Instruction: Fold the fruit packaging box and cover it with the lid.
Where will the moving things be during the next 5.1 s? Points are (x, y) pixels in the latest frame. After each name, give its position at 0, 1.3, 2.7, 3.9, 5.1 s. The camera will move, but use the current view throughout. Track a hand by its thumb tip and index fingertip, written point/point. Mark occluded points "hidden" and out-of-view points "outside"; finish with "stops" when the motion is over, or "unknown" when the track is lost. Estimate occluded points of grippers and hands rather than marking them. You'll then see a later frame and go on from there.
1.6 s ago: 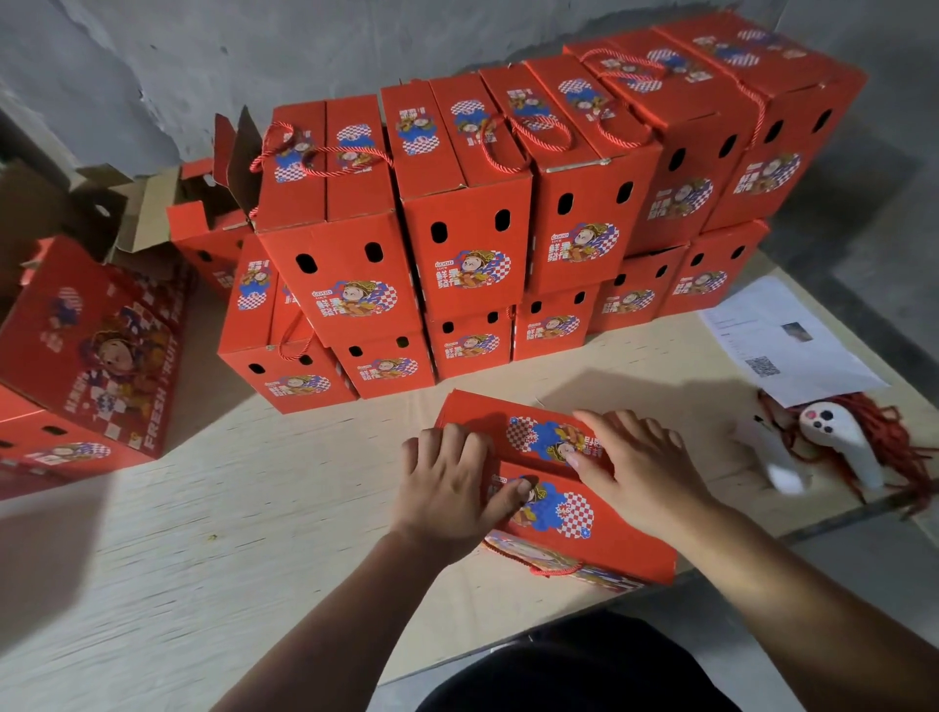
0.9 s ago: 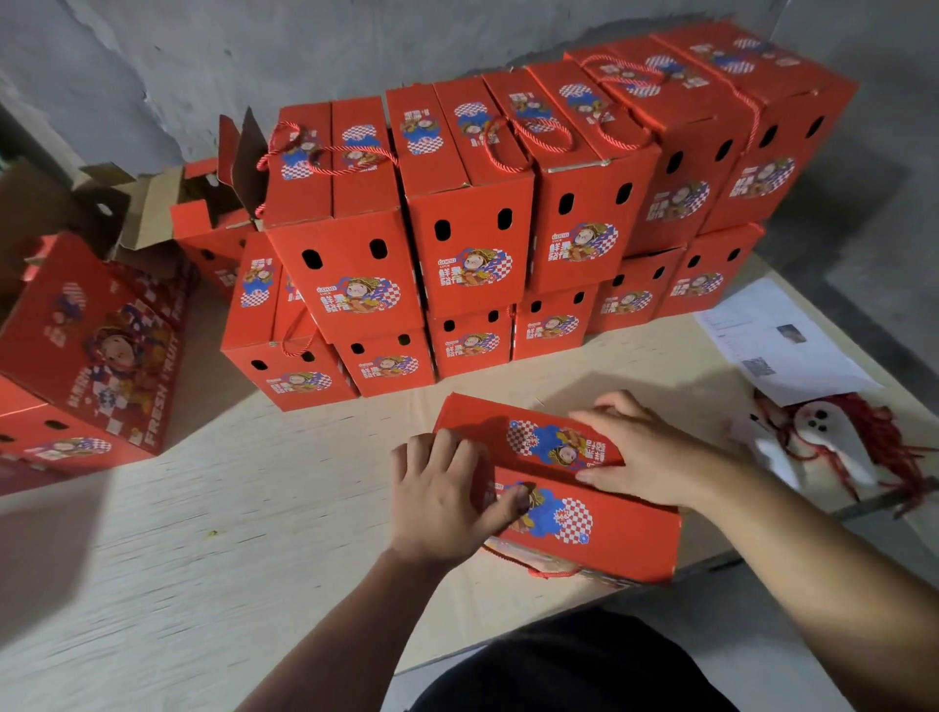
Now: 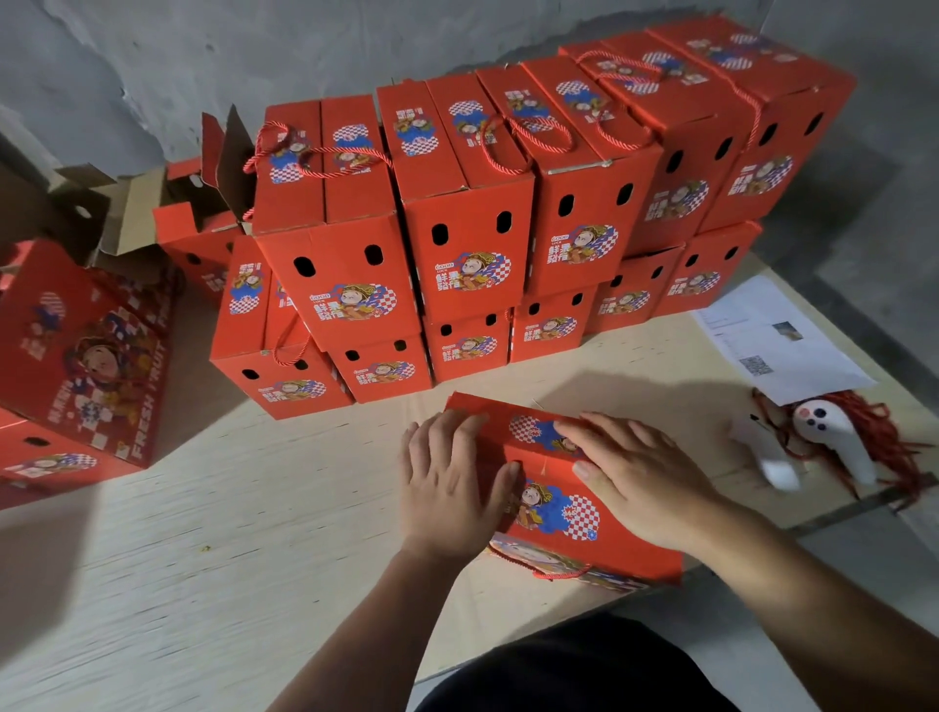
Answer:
red fruit box with rope handles: (555, 495) (541, 469) (513, 467) (474, 502) (503, 510)
left hand: (509, 458)/(475, 423) (467, 441)/(414, 400) (445, 446)/(457, 447) (401, 425)/(369, 458) (393, 477)/(399, 489)
right hand: (582, 459)/(563, 415) (543, 450)/(564, 453) (467, 311)/(455, 362) (495, 439)/(497, 396) (579, 446)/(575, 444)

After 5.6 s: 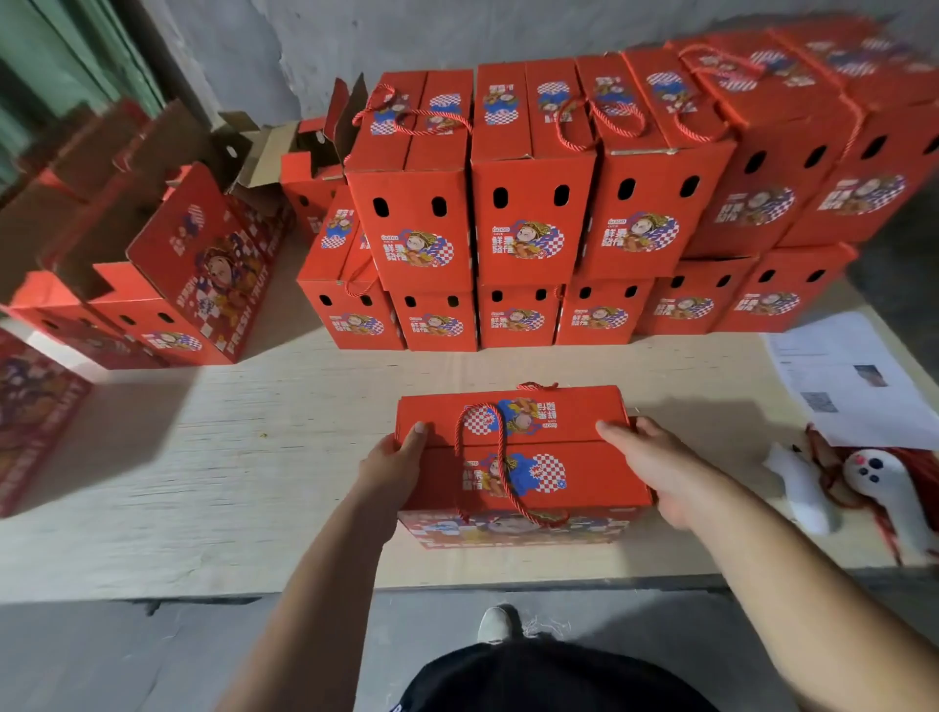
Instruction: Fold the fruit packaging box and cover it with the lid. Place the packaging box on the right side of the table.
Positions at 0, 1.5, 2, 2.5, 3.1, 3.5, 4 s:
red fruit box with rope handles: (519, 467) (415, 289) (422, 228) (418, 211) stops
left hand: (421, 417)/(424, 440) (190, 126)/(202, 110) (248, 172)/(244, 152) (244, 160)/(252, 158) (138, 336)/(144, 316) outside outside
right hand: (595, 416)/(602, 429) (257, 263)/(310, 275) (259, 231)/(312, 209) (245, 237)/(283, 212) (145, 348)/(113, 314) outside outside

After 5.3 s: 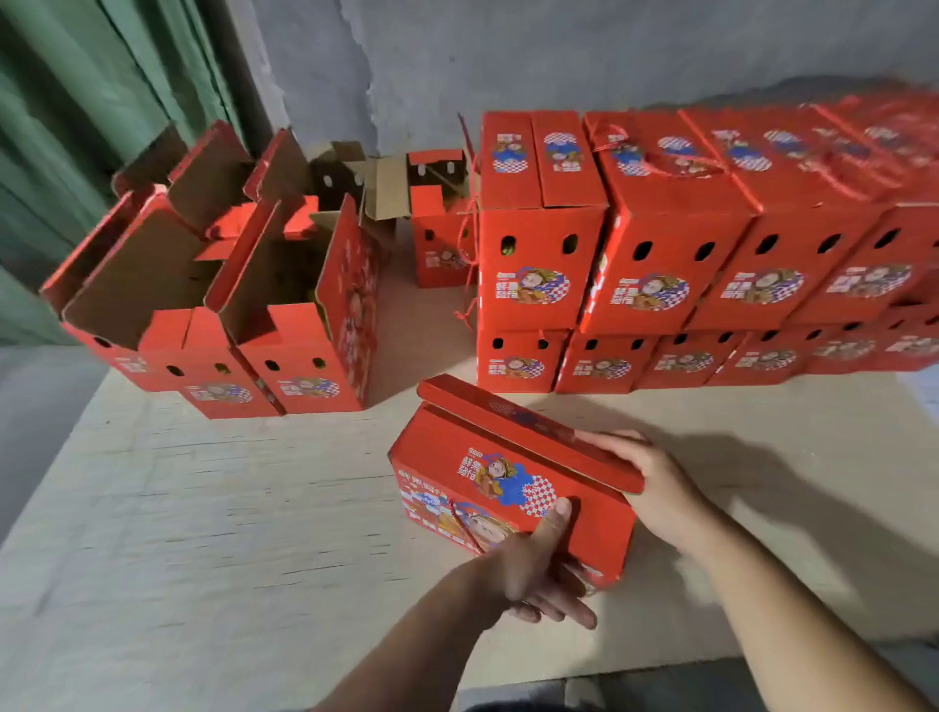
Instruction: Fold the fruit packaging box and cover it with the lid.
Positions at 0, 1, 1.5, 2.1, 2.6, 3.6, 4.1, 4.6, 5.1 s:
red fruit box with rope handles: (514, 484) (711, 475) (711, 477) (736, 479) (712, 476) (720, 475) (733, 477) (723, 480) (722, 481)
left hand: (562, 494)/(588, 593) (639, 478)/(611, 467) (629, 473)/(589, 466) (635, 474)/(613, 460) (602, 470)/(532, 435) (637, 435)/(594, 394) (643, 444)/(604, 424) (704, 528)/(649, 454) (707, 524)/(646, 451)
right hand: (589, 480)/(574, 442) (762, 455)/(746, 435) (751, 457)/(745, 435) (771, 447)/(738, 445) (735, 447)/(737, 402) (732, 453)/(704, 399) (713, 460)/(711, 385) (721, 452)/(711, 394) (718, 454)/(701, 402)

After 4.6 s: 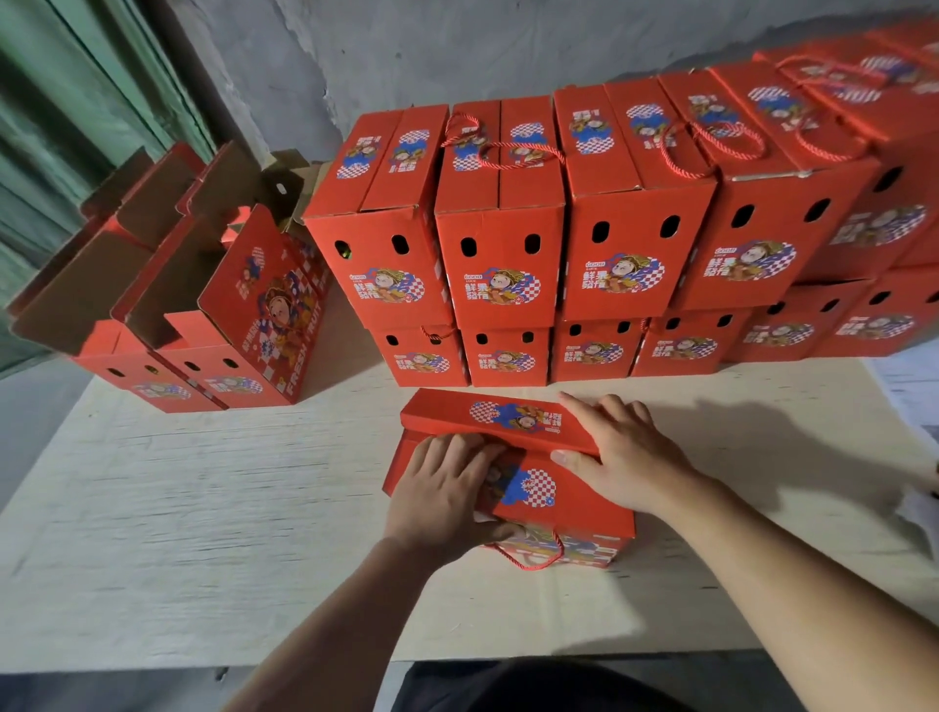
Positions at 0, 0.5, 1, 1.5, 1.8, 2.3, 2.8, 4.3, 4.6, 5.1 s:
red fruit box with rope handles: (514, 477) (513, 478) (514, 477) (514, 478) (520, 478) (519, 487) (518, 491) (517, 489) (521, 490) (544, 467)
left hand: (526, 523)/(493, 449) (527, 519)/(490, 446) (526, 523)/(473, 453) (508, 465)/(488, 415) (499, 431)/(453, 402) (498, 427)/(441, 441) (482, 430)/(451, 401) (485, 435)/(453, 414) (479, 422)/(464, 414) (516, 451)/(492, 462)
right hand: (554, 447)/(565, 387) (552, 449)/(559, 396) (550, 455)/(567, 393) (557, 455)/(566, 384) (575, 436)/(620, 389) (531, 511)/(565, 461) (567, 502)/(574, 481) (545, 560)/(566, 473) (536, 555)/(567, 470) (606, 477)/(591, 384)

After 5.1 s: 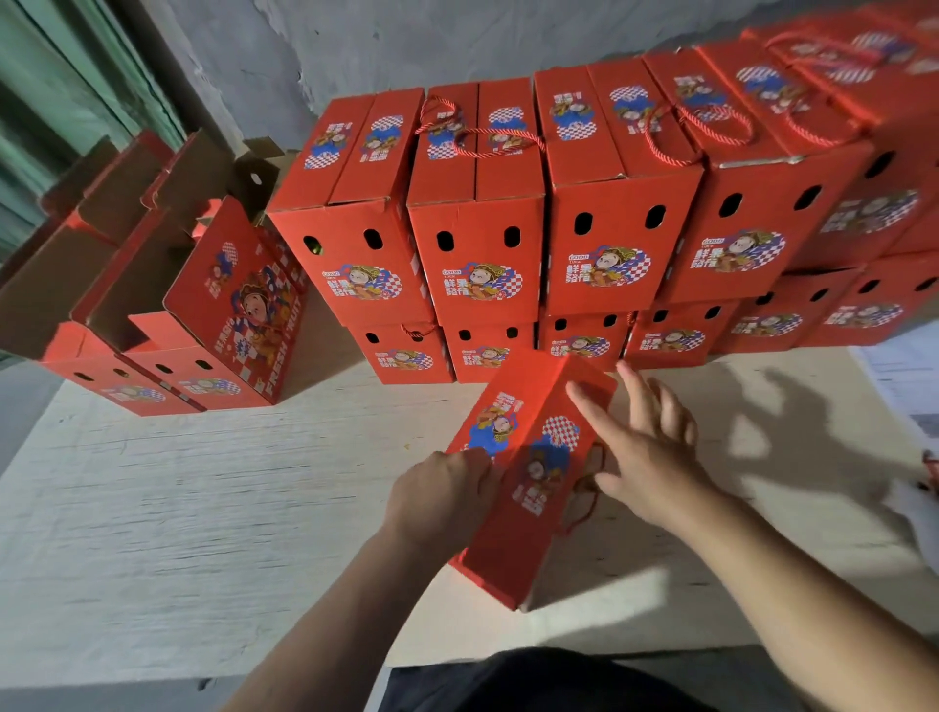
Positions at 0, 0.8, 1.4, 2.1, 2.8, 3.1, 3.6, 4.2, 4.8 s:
red fruit box with rope handles: (528, 470) (579, 498) (573, 503) (571, 502) (573, 503) (581, 512) (583, 512) (576, 514) (584, 518)
left hand: (498, 455)/(474, 466) (525, 548)/(527, 440) (522, 548)/(524, 448) (522, 440)/(483, 366) (502, 405)/(483, 402) (527, 467)/(500, 417) (560, 533)/(545, 451) (539, 521)/(509, 433) (493, 478)/(492, 472)
right hand: (592, 478)/(575, 383) (565, 469)/(540, 386) (566, 474)/(524, 394) (553, 471)/(542, 409) (547, 462)/(541, 401) (565, 424)/(554, 405) (557, 422)/(540, 403) (547, 478)/(547, 410) (585, 496)/(575, 423)

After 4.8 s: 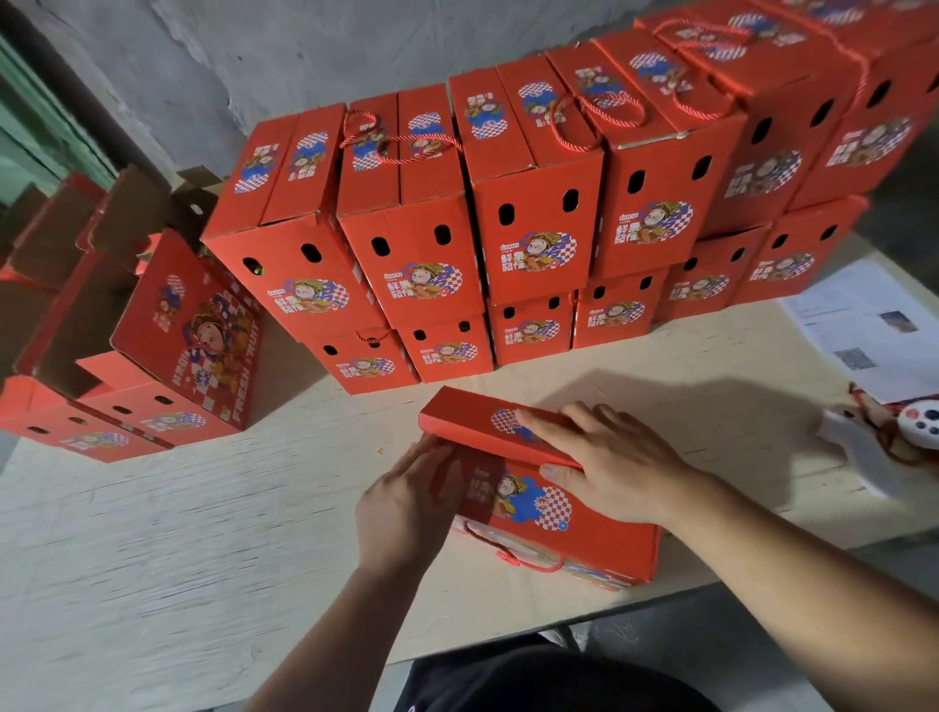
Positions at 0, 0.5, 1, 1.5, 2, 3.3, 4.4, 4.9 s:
red fruit box with rope handles: (543, 487) (549, 496) (547, 500) (541, 500) (546, 495) (581, 499) (596, 508) (584, 506)
left hand: (454, 464)/(456, 459) (497, 467)/(476, 400) (499, 466)/(477, 406) (509, 475)/(494, 404) (510, 473)/(489, 409) (546, 568)/(568, 454) (525, 425)/(492, 387) (509, 465)/(489, 495)
right hand: (540, 466)/(524, 401) (555, 471)/(530, 408) (557, 467)/(548, 402) (555, 486)/(562, 414) (540, 566)/(553, 477) (558, 467)/(571, 381) (562, 480)/(558, 413) (561, 471)/(592, 435)

